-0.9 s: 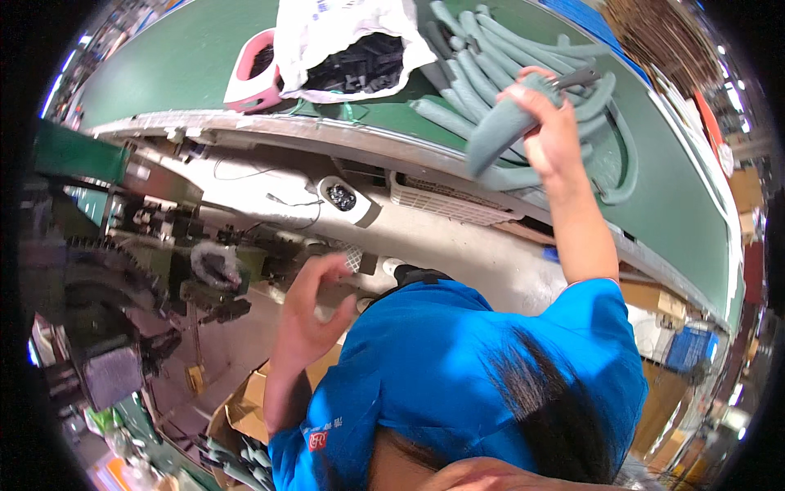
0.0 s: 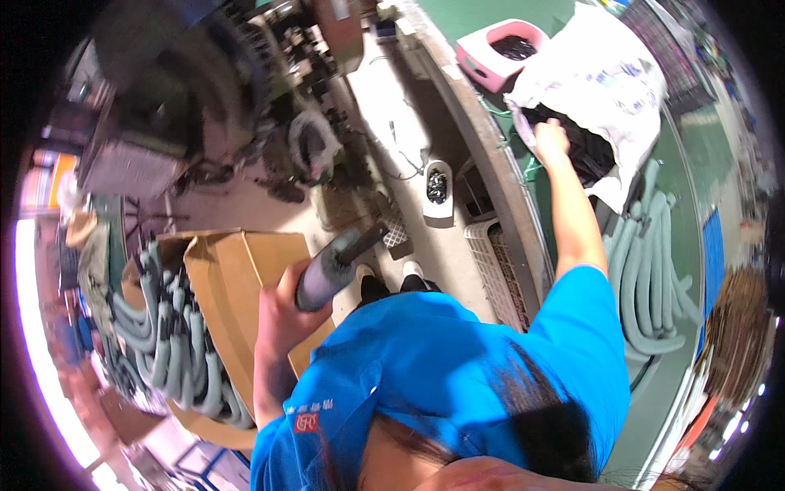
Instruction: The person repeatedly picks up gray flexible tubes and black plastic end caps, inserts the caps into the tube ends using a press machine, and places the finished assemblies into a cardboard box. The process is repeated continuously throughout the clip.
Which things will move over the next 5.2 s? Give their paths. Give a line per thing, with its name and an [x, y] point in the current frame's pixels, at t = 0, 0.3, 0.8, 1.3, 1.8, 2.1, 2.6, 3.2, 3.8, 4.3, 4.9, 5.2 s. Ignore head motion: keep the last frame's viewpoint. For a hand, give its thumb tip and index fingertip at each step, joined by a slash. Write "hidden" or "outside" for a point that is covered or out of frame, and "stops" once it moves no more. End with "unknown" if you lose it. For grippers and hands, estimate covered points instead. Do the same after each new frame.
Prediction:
curved gray foam-covered tube: [321, 277] [339, 275] [329, 289] [301, 305] [285, 304] [271, 286] [254, 208] [256, 205] [256, 199] [255, 200] [251, 193] [234, 232]
black plastic end cap: hidden [509, 158] [412, 244] [365, 265] [324, 262] [299, 253] [303, 160] [298, 163] [310, 148] [326, 145] [317, 137] [273, 189]
left hand: [329, 298]/[313, 262] [347, 289]/[335, 251] [337, 302]/[323, 272] [309, 321]/[294, 290] [288, 317]/[276, 293] [276, 298]/[264, 272] [256, 219]/[244, 200] [257, 224]/[250, 200] [257, 219]/[253, 199] [258, 221]/[253, 195] [253, 217]/[249, 193] [237, 250]/[231, 233]
right hand: [543, 132]/[544, 131] [506, 164]/[499, 152] [443, 243]/[430, 244] [389, 243]/[369, 246] [342, 231]/[326, 228] [308, 219]/[303, 228] [308, 148]/[304, 130] [284, 132]/[293, 129] [309, 136]/[312, 139] [321, 135]/[324, 138] [321, 129]/[320, 132] [272, 160]/[279, 162]

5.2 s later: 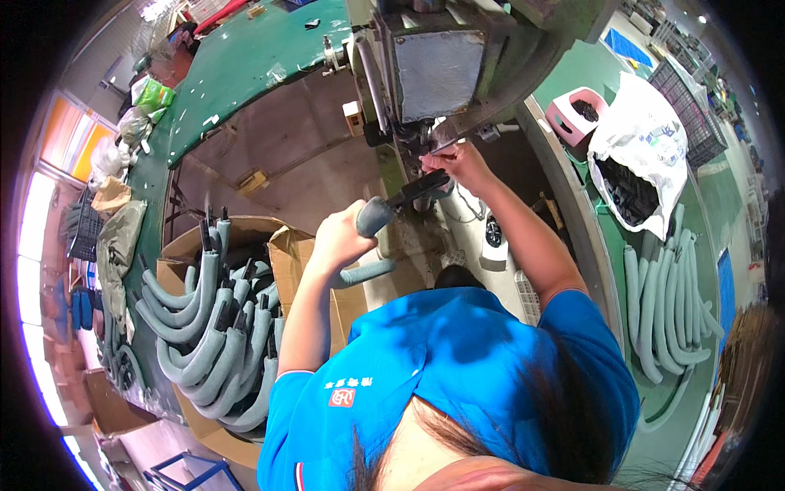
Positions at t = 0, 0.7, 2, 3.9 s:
curved gray foam-covered tube: [373, 217] [430, 281] [547, 234] [554, 248]
black plastic end cap: [424, 185] [493, 261] hidden hidden
left hand: [373, 236]/[367, 218] [425, 299]/[426, 269] [568, 257]/[550, 168] [556, 283]/[540, 226]
right hand: [425, 159]/[425, 164] [503, 203]/[464, 223] [511, 312]/[506, 293] [558, 262]/[576, 219]

